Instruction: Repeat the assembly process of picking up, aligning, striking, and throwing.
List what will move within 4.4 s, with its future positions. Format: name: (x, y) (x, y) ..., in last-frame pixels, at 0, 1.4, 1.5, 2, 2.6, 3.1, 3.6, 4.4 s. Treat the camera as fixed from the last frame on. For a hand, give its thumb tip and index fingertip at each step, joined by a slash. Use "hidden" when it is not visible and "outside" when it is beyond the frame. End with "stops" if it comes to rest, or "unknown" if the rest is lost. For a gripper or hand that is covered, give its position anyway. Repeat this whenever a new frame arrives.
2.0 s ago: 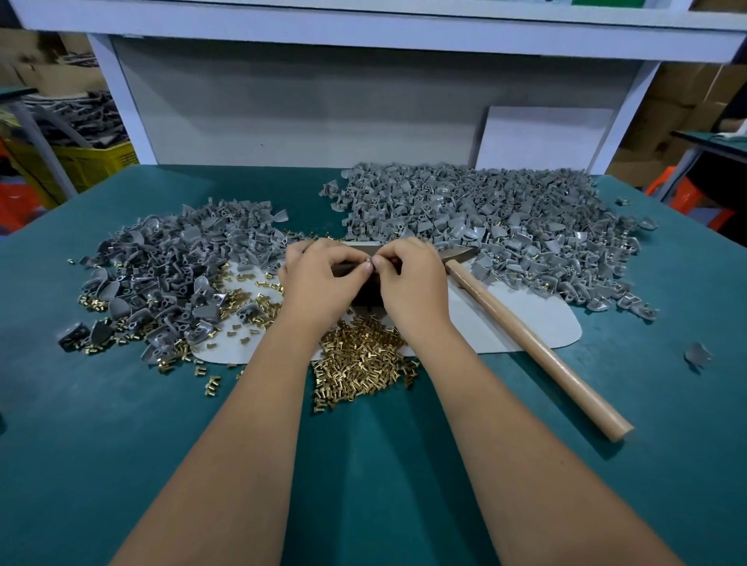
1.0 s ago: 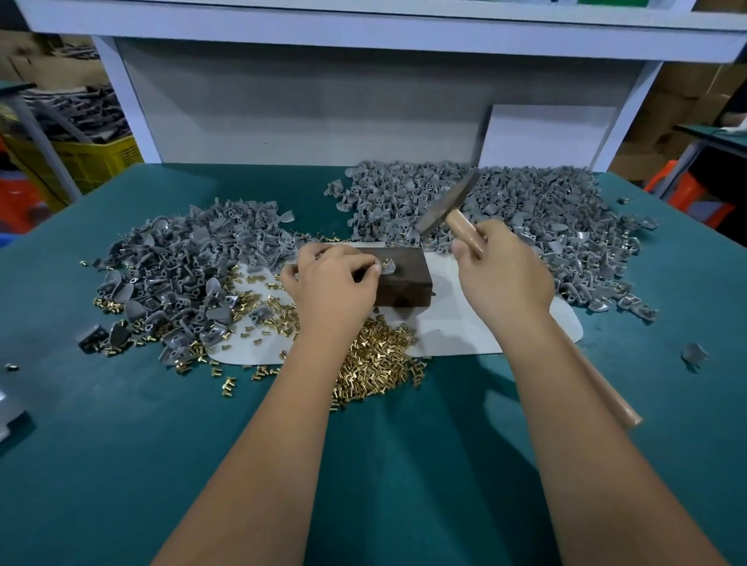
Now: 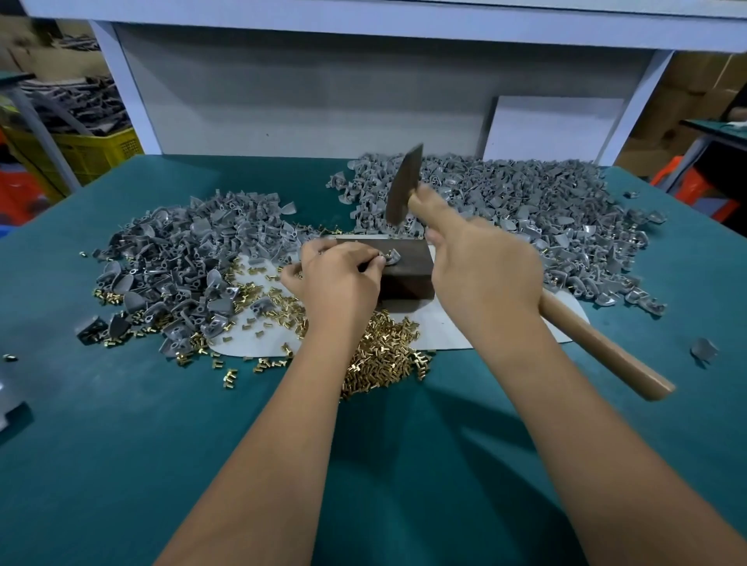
wooden-handled hammer: (423, 205) (408, 233) (414, 213) (423, 216) (463, 256) (474, 275) stops
left hand: (375, 248)/(376, 247) (373, 246)/(377, 247) (374, 246)/(378, 248) (372, 248)/(379, 249) (380, 250)/(391, 256) (383, 254)/(388, 253) (381, 254)/(387, 252) (370, 244)/(378, 233)
right hand: (432, 234)/(413, 186) (427, 246)/(408, 201) (431, 234)/(416, 189) (433, 232)/(421, 194) (475, 262)/(476, 259) (416, 237)/(412, 236) (402, 252)/(396, 261) (440, 209)/(477, 178)

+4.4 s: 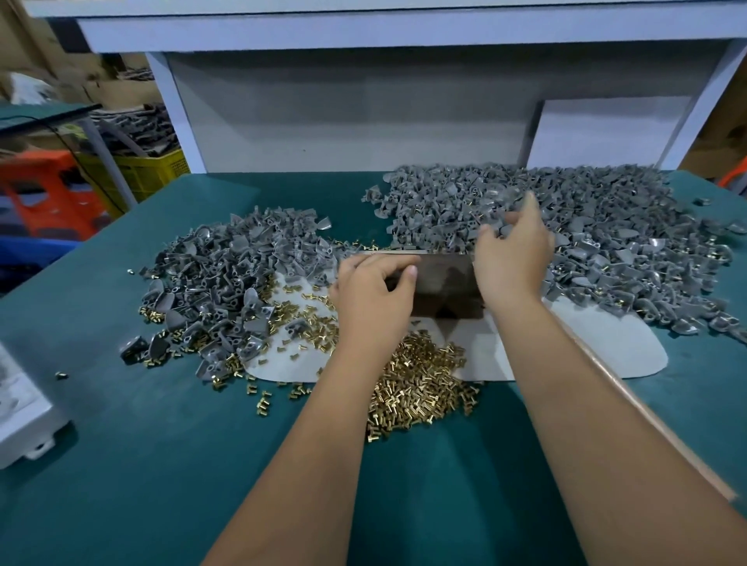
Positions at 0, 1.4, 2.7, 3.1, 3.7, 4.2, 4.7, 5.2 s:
small grey plastic piece: hidden hidden (394, 256) (414, 271) (419, 275) (422, 277) (428, 276) (416, 276)
left hand: (410, 263)/(418, 250) (299, 267)/(321, 251) (387, 261)/(386, 243) (392, 255)/(392, 236) (417, 270)/(422, 266) (415, 270)/(418, 268) (415, 269)/(417, 266) (407, 265)/(411, 263)
right hand: (486, 224)/(527, 189) (378, 297)/(355, 289) (413, 274)/(408, 274) (466, 256)/(448, 252) (425, 271)/(420, 268) (429, 269)/(423, 274) (442, 262)/(425, 263) (420, 266)/(418, 274)

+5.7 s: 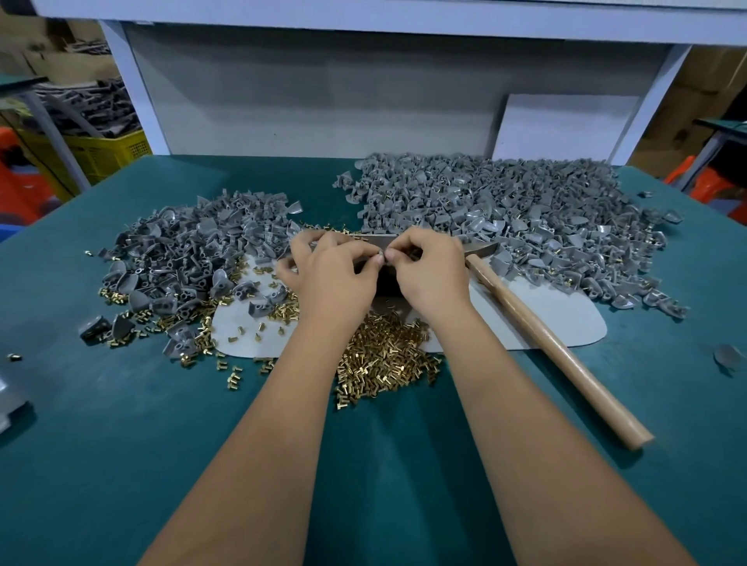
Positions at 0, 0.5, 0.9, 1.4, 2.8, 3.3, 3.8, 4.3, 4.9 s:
wooden-handled hammer: (484, 273) (482, 268) (478, 222) (428, 235) (481, 235) (489, 276) stops
right hand: (388, 247)/(386, 255) (486, 288)/(503, 281) (485, 242)/(499, 242) (445, 250)/(431, 215) (492, 245)/(480, 229) (386, 250)/(385, 250) (388, 247)/(384, 255) (387, 247)/(381, 253) (508, 282)/(518, 289)

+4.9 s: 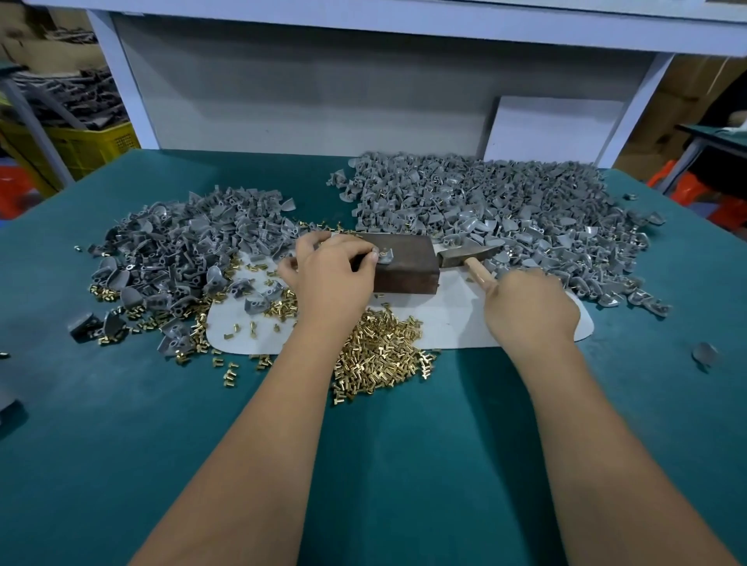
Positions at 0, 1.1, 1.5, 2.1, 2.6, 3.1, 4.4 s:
wooden-handled hammer: (479, 271) (420, 218) (429, 204) (407, 223) (459, 178) (467, 255) (474, 270)
left hand: (371, 246)/(375, 247) (369, 245)/(372, 245) (369, 245)/(373, 248) (368, 245)/(371, 247) (368, 243)/(372, 246) (366, 242)/(375, 246) (316, 236)/(329, 211)
right hand: (500, 281)/(509, 288) (442, 237)/(426, 193) (450, 227)/(438, 178) (429, 247)/(411, 194) (475, 206)/(463, 160) (487, 272)/(483, 279) (351, 251)/(344, 222)

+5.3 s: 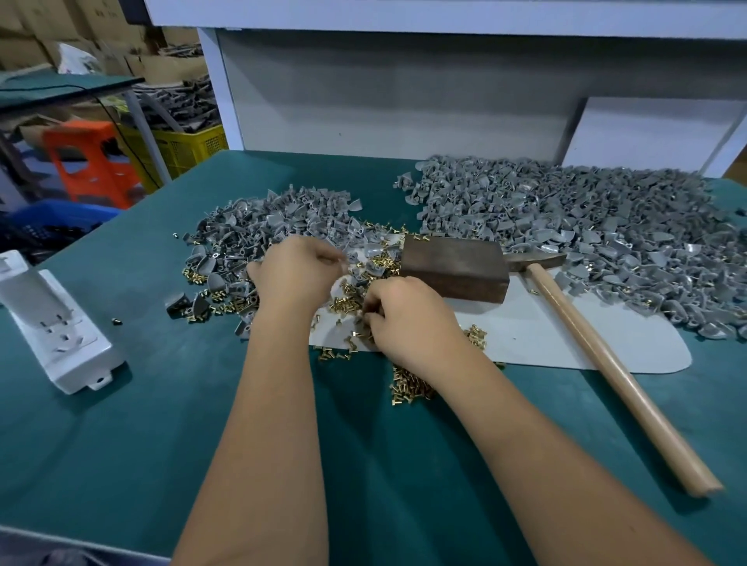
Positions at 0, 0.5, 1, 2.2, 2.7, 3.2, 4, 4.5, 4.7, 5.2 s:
wooden-handled hammer: (546, 284) (546, 284) (546, 284) (546, 284) (546, 284) (546, 284) (543, 274) (562, 233) (526, 231) (487, 232)
small grey plastic piece: hidden (371, 233) (442, 254) (442, 258) (447, 256) stops
left hand: (344, 262)/(350, 260) (372, 235)/(368, 220) (442, 238)/(426, 244) (439, 249)/(437, 249) (440, 249)/(442, 249) (440, 248)/(442, 250) (439, 248)/(442, 252) (438, 247)/(440, 251) (438, 245)/(442, 252) (436, 246)/(429, 251)
right hand: (369, 308)/(368, 309) (376, 313)/(370, 315) (468, 249)/(464, 247) (454, 249)/(445, 256) (458, 246)/(445, 246) (453, 252)/(449, 258) (537, 253)/(542, 250) (567, 255)/(588, 244) (530, 245)/(525, 196) (500, 251)/(474, 203)

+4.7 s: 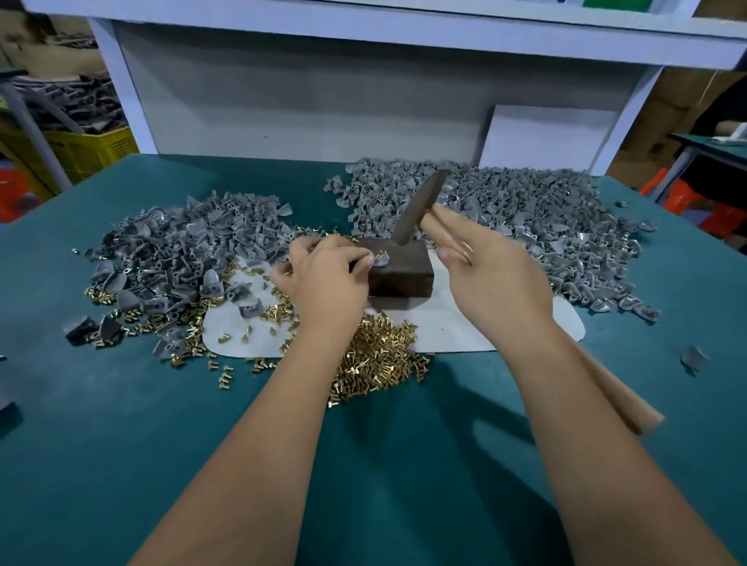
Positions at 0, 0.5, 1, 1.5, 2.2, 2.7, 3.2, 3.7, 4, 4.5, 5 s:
wooden-handled hammer: (435, 229) (402, 232) (396, 230) (401, 235) (406, 234) (413, 229) (462, 263) (470, 278) (470, 278) (470, 278) (461, 258)
right hand: (447, 241)/(439, 196) (422, 249)/(395, 204) (419, 248)/(391, 198) (422, 254)/(396, 205) (429, 255)/(405, 203) (430, 245)/(405, 202) (470, 270)/(469, 277) (381, 245)/(378, 251) (387, 245)/(382, 257) (385, 249)/(381, 258) (471, 272)/(480, 267)

